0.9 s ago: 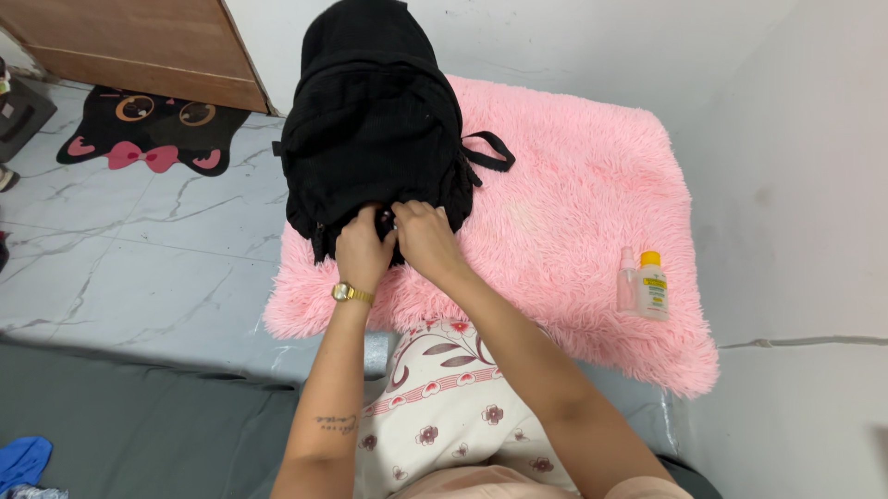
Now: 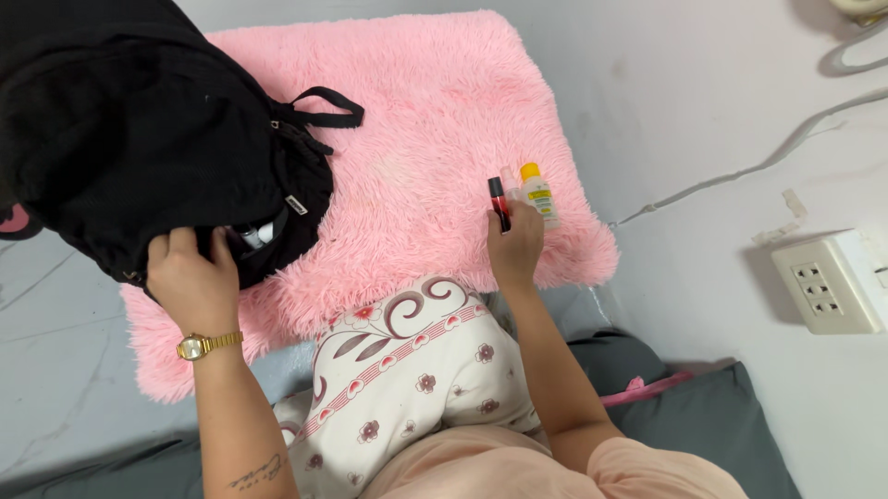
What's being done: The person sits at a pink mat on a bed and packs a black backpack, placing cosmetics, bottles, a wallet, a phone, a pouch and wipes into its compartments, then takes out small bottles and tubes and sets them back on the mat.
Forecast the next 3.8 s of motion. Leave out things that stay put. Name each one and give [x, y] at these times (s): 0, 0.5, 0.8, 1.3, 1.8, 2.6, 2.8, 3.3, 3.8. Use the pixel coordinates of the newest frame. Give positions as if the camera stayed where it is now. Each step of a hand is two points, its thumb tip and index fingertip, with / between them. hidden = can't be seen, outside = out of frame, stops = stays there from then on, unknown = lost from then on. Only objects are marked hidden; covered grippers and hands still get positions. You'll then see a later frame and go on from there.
lilac cosmetic tube: hidden hidden [226, 251] [360, 239] [485, 206] stops
small white bottle with black cap: hidden hidden hidden hidden hidden [247, 247] [319, 265] [414, 245] [475, 206]
left hand: [220, 233]/[202, 232] [233, 236]/[218, 230] [230, 254]/[222, 246] [281, 252]/[274, 236] [217, 254]/[204, 232] [234, 244]/[223, 225] [301, 262]/[295, 228] [414, 250]/[384, 224] [226, 259]/[229, 249]
right hand: [491, 214]/[507, 202] [489, 212]/[499, 208] [422, 222]/[437, 202] [377, 259]/[374, 239] [479, 220]/[488, 213] [440, 241]/[446, 224] [388, 285]/[387, 256] [415, 263]/[425, 240] [472, 221]/[479, 210]

